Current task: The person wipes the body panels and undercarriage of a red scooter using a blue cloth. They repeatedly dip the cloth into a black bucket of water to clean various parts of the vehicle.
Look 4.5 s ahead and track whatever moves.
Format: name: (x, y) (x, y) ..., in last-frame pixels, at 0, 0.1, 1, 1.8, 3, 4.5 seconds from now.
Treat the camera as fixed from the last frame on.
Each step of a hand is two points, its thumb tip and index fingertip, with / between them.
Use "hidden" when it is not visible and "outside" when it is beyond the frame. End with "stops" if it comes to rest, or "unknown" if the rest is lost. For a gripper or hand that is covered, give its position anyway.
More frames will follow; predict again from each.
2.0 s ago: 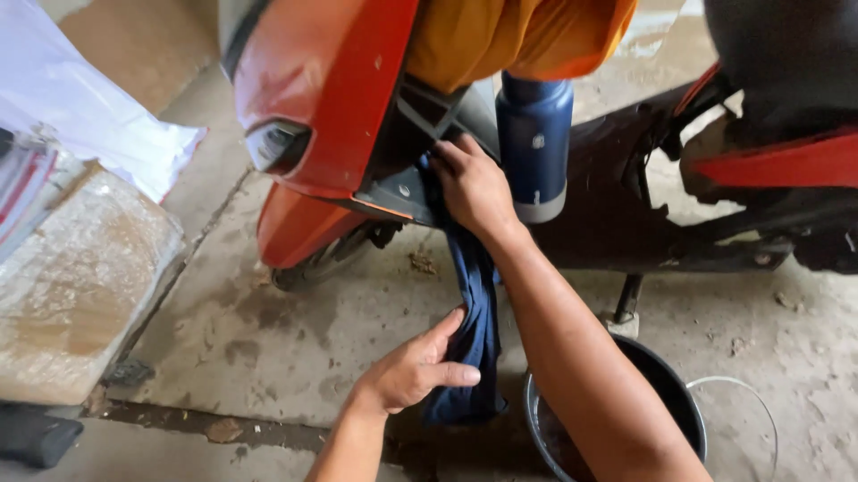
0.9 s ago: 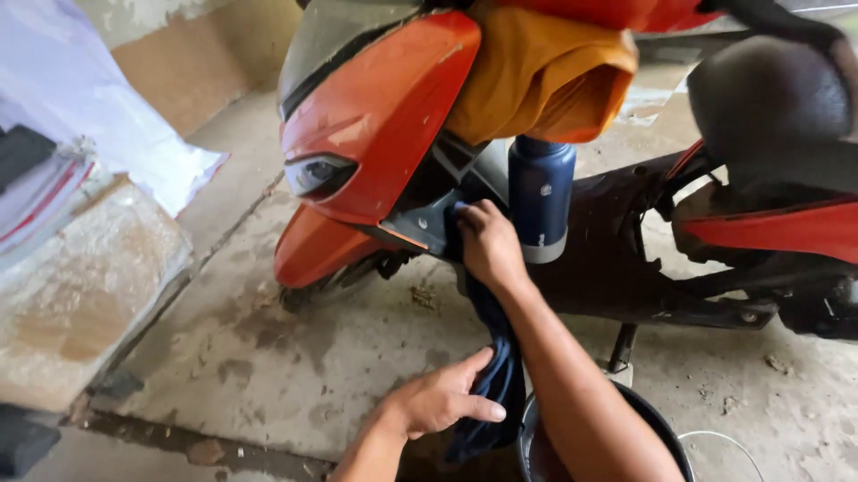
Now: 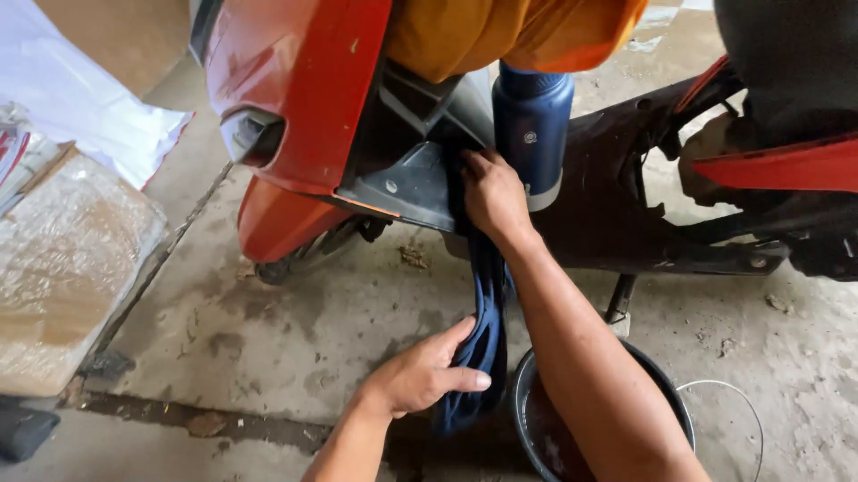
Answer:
blue cloth: (487, 301) (490, 301) (457, 291) (450, 307) (431, 316) (487, 244)
left hand: (486, 379)/(470, 318) (492, 382)/(477, 319) (441, 361)/(466, 304) (455, 363)/(474, 326) (394, 325)/(399, 300) (419, 354)/(416, 349)
right hand: (462, 169)/(457, 152) (454, 169)/(447, 155) (417, 176)/(417, 158) (387, 207)/(396, 194) (460, 269)/(462, 256) (510, 221)/(506, 222)

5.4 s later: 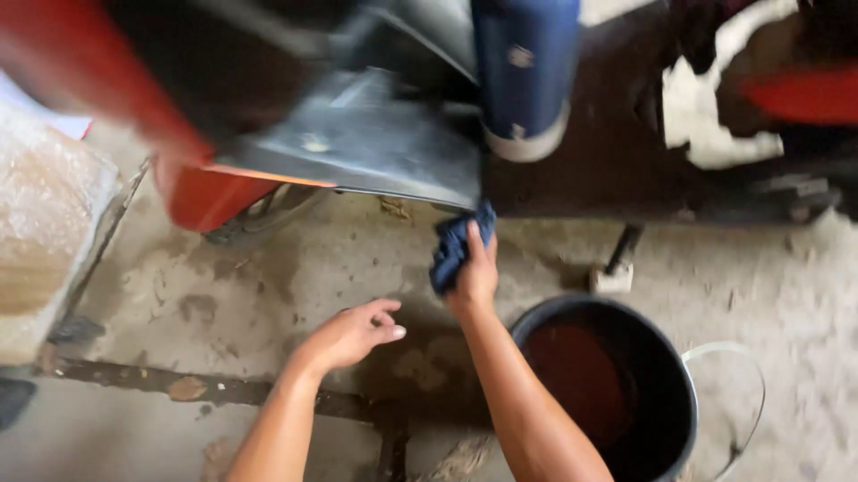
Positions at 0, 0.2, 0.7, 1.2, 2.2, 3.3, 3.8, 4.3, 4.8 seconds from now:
blue cloth: (456, 249) (425, 274) (397, 227) (467, 247) (462, 204) (470, 192) (431, 196) (465, 197) (478, 181)
left hand: (401, 327)/(397, 302) (427, 298)/(400, 255) (383, 236)/(386, 228) (463, 249)/(454, 243) (463, 205)/(472, 202) (449, 190)/(456, 185) (437, 182)/(455, 177) (469, 195)/(464, 185) (516, 175)/(503, 162)
right hand: (475, 217)/(475, 220) (462, 247)/(433, 243) (477, 261)/(471, 248) (641, 321)/(628, 293) (662, 319)/(648, 295) (686, 300)/(677, 278) (653, 301)/(652, 284) (661, 301)/(652, 278) (679, 291)/(672, 272)

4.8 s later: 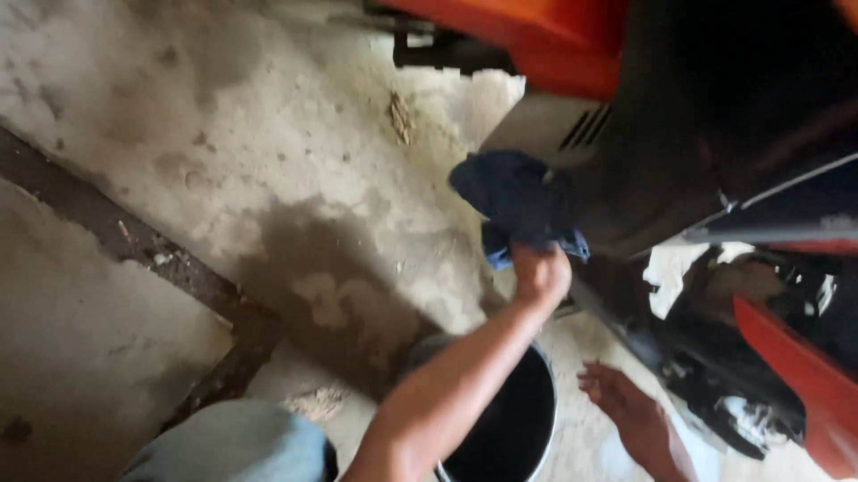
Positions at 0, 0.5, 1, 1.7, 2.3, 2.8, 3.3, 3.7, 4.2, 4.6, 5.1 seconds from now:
blue cloth: (513, 201) (494, 219) (518, 227) (595, 220) (551, 215) (450, 183) (504, 192) (562, 200) (579, 175) (585, 141) (616, 115)
left hand: (549, 227)/(547, 207) (524, 216)/(505, 203) (538, 223)/(534, 201) (633, 196)/(628, 209) (624, 239)/(607, 186) (466, 177)/(471, 163) (555, 222)/(536, 186) (635, 264)/(634, 208) (630, 242)/(605, 179) (650, 181)/(646, 112) (701, 175)/(720, 94)
right hand: (590, 399)/(587, 379) (602, 409)/(598, 386) (603, 410)/(601, 386) (604, 409)/(599, 383) (600, 400)/(592, 379) (617, 436)/(611, 412) (598, 420)/(592, 400) (591, 413)/(587, 394) (586, 396)/(580, 378) (582, 393)/(577, 370) (570, 383)/(567, 365)

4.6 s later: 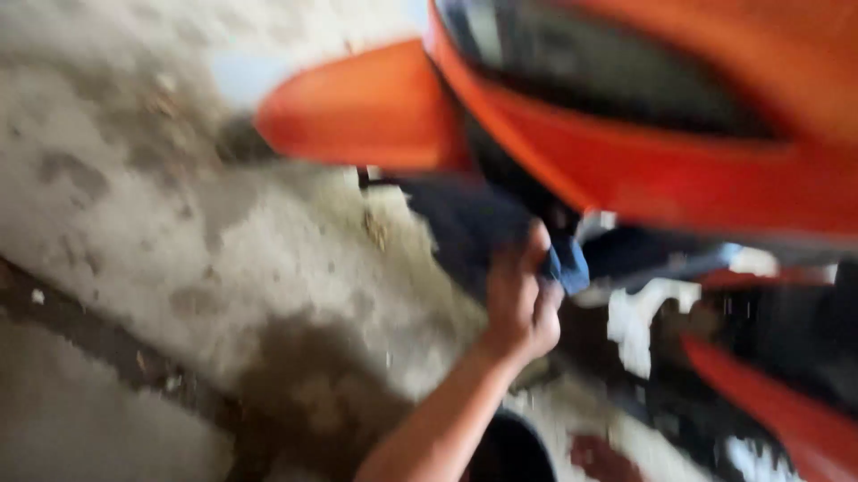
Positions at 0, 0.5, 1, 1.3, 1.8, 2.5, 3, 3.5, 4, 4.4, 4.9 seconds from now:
blue cloth: (489, 234) (490, 220) (516, 241) (476, 263) (452, 283) (463, 302) (417, 257) (422, 257) (428, 267) (460, 286) (481, 244)
left hand: (541, 255)/(525, 209) (554, 249)/(545, 199) (572, 273)/(583, 229) (505, 281)/(490, 252) (482, 273)/(462, 263) (491, 288)/(474, 276) (426, 255)/(432, 249) (438, 249)/(441, 239) (439, 252)/(440, 246) (479, 282)/(460, 273) (530, 272)/(506, 233)
right hand: (580, 457)/(571, 434) (565, 448)/(561, 430) (563, 456)/(555, 434) (563, 456)/(556, 439) (565, 453)/(558, 440) (566, 449)/(560, 435) outside/(592, 470) (568, 456)/(565, 442) (572, 468)/(566, 450) (575, 467)/(567, 449) (582, 480)/(574, 455)

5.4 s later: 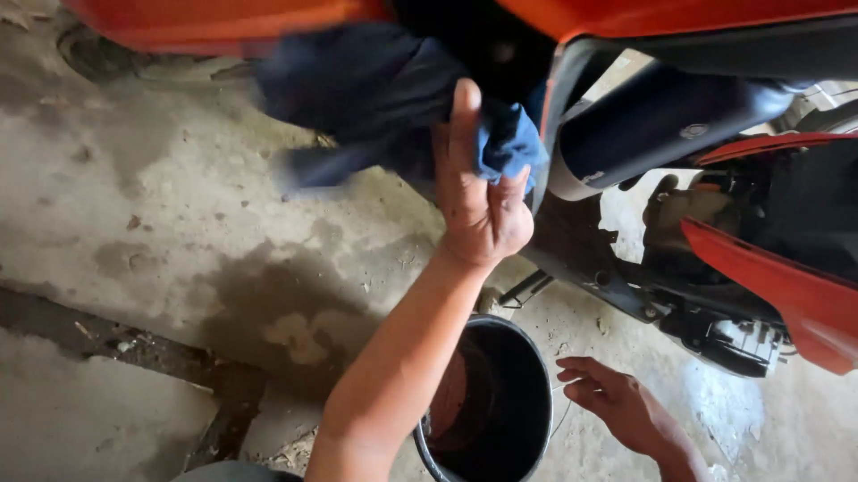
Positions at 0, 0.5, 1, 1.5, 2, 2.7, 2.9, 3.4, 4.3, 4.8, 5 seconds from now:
blue cloth: (402, 107) (556, 305) (633, 331) (475, 230) (404, 172) (421, 215) (389, 177) (400, 192) (452, 258) (558, 265) (608, 309)
left hand: (512, 169)/(464, 101) (516, 258)/(555, 237) (581, 297)/(558, 245) (416, 202)/(441, 194) (398, 171)/(400, 171) (412, 200)/(409, 190) (386, 179)/(386, 170) (402, 184)/(401, 178) (448, 228)/(451, 244) (552, 262)/(552, 259) (607, 335)/(578, 289)
right hand: (568, 387)/(556, 364) (633, 320)/(594, 296) (679, 324)/(690, 309) (651, 327)/(641, 317) (656, 367)/(646, 359) (612, 369)/(602, 362) (622, 388)/(614, 377) (604, 380)/(598, 368) (527, 372)/(523, 353) (540, 288)/(546, 252) (613, 313)/(612, 300)

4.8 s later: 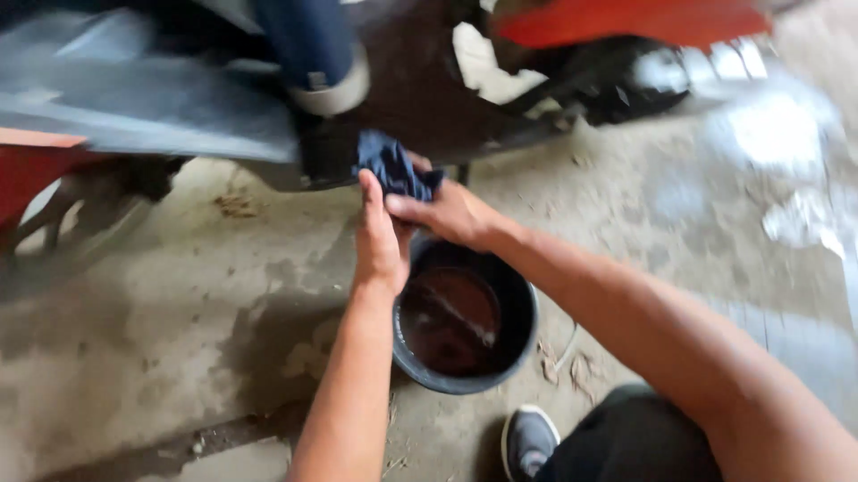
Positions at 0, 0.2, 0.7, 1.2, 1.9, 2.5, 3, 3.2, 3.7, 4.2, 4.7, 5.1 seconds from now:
blue cloth: (394, 167) (475, 165) (594, 163) (577, 173) (598, 155) (484, 214) (494, 173) (513, 168) (511, 157) (467, 176) (519, 164) (559, 146)
black bucket with wire handle: (463, 312) (463, 312) (463, 312) (450, 312) (324, 317) (232, 339) (247, 328) stops
left hand: (368, 173)/(397, 164) (456, 195)/(437, 170) (366, 293)/(352, 270) (392, 323)/(387, 329) (260, 328)/(236, 306) (168, 344)/(146, 356) unknown
right hand: (380, 201)/(391, 162) (472, 167)/(480, 153) (611, 145)/(605, 159) (594, 131)/(590, 142) (627, 137)/(612, 139) (511, 217)/(496, 201) (506, 178)/(515, 178) (529, 171)/(519, 166) (513, 170)/(521, 170) (495, 175)/(504, 169) (541, 155)/(542, 154) (576, 137)/(571, 129)

